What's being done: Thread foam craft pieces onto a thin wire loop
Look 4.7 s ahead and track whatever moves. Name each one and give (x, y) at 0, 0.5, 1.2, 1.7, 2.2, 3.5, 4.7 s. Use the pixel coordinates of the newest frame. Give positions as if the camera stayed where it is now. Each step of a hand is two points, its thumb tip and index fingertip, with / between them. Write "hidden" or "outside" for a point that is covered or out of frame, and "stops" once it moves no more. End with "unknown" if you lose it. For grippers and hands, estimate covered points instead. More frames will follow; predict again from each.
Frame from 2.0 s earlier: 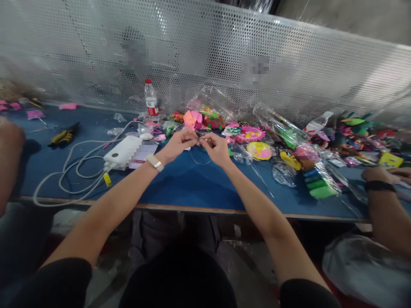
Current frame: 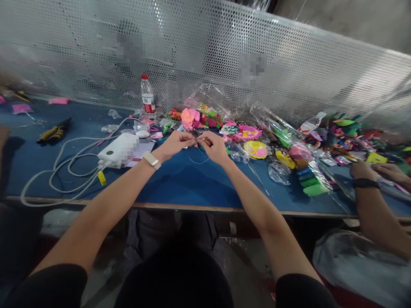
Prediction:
left hand: (198, 142)/(196, 146) (195, 145)/(194, 143) (196, 138)/(191, 143) (194, 140)/(196, 140) (196, 140)/(195, 142) (195, 138)/(194, 137) (192, 143)/(193, 143)

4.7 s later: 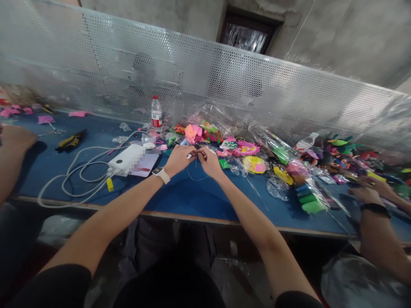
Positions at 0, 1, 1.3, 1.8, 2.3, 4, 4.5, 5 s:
left hand: (195, 156)/(195, 156) (197, 150)/(194, 145) (195, 154)/(198, 155) (198, 154)/(196, 157) (194, 160)/(193, 160) unknown

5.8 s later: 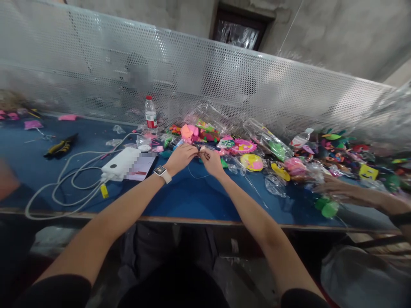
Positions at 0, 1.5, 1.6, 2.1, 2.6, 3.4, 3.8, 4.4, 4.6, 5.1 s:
left hand: (197, 154)/(198, 155) (191, 146)/(190, 153) (187, 145)/(185, 144) (169, 147)/(159, 139) (175, 152)/(165, 145) (178, 156)/(170, 148) (177, 156)/(168, 150) (177, 158)/(168, 150) (179, 159)/(171, 151) (174, 179)/(167, 164)

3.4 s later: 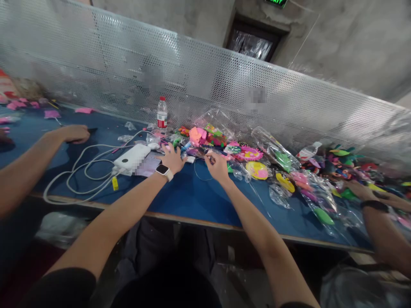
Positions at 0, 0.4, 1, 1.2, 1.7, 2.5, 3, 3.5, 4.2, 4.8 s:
left hand: (185, 156)/(178, 148) (184, 157)/(176, 150) (184, 158)/(176, 150) (186, 160)/(179, 151) (180, 178)/(174, 163) (177, 174)/(171, 161) (179, 175)/(174, 163) (178, 175)/(174, 164) (179, 174)/(174, 165) (152, 150)/(150, 142)

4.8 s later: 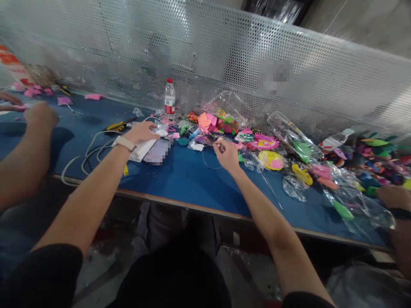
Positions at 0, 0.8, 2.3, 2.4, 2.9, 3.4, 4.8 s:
left hand: (159, 137)/(157, 128) (167, 141)/(158, 131) (213, 144)/(212, 144) (212, 143)/(212, 145) (217, 146)/(215, 150) (209, 148)/(213, 147) (210, 144)/(210, 147)

